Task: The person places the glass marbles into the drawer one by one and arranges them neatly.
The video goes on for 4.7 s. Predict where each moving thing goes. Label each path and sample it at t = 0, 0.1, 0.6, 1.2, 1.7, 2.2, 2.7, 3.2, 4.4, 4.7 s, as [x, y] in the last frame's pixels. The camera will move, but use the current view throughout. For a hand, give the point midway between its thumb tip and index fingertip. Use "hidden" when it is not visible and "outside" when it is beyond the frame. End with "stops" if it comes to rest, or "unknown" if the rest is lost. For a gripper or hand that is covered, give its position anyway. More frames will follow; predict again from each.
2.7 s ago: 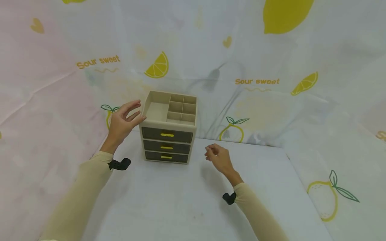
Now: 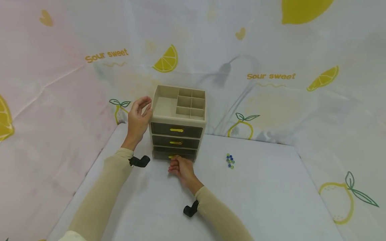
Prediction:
translucent gray drawer with gold handle: [174, 155] [173, 156] [173, 160] [172, 165] stops
right hand: [169, 158] [169, 159] [168, 166] [167, 173] [167, 178] [167, 178] [185, 181] [217, 154] [226, 153] [225, 153]

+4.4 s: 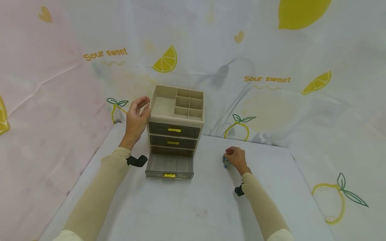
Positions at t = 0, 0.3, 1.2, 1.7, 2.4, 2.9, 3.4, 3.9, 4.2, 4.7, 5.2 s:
yellow-green glass marble: hidden [225, 154] [225, 153] [221, 149] [204, 148] [185, 153] [168, 161] [159, 164] [155, 166] hidden hidden
right hand: [222, 154] [221, 154] [222, 151] [218, 147] [200, 148] [180, 152] [164, 160] [154, 164] [151, 164] [147, 169] [147, 171]

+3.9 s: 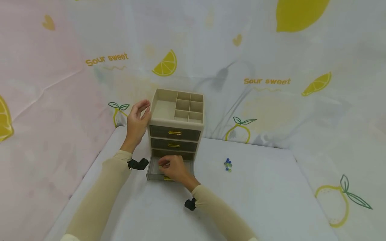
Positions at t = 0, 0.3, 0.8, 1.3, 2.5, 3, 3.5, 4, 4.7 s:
right hand: [155, 167] [152, 167] [148, 171] [148, 173] [168, 165] [193, 157] [213, 151] [223, 151] [224, 156]

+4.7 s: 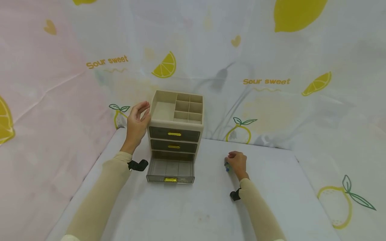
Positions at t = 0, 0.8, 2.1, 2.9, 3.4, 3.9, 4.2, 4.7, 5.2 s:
blue glass marble: [227, 159] [228, 160] [215, 158] [195, 158] [179, 163] [165, 167] [160, 168] [155, 169] [153, 170]
right hand: [225, 157] [225, 158] [213, 156] [191, 157] [175, 162] [162, 166] [156, 167] [151, 167] [149, 169]

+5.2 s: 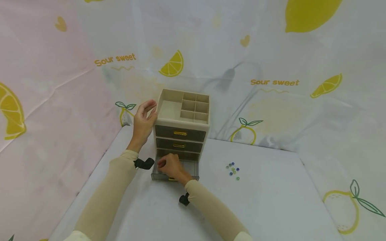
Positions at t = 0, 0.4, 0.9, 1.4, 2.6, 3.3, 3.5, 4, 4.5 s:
right hand: [154, 167] [155, 171] [156, 172] [160, 163] [172, 185] [170, 182] [170, 183] [176, 191] [201, 180]

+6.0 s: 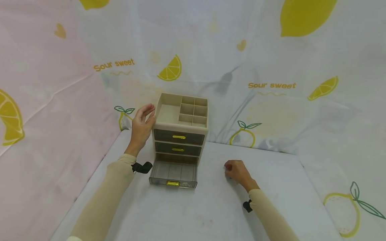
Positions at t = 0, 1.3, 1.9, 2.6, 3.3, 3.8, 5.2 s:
clear greenish glass marble: [226, 169] [216, 162] [204, 162] [185, 165] [171, 171] [166, 175] hidden
right hand: [223, 170] [212, 162] [200, 161] [182, 164] [167, 171] [162, 175] [159, 177]

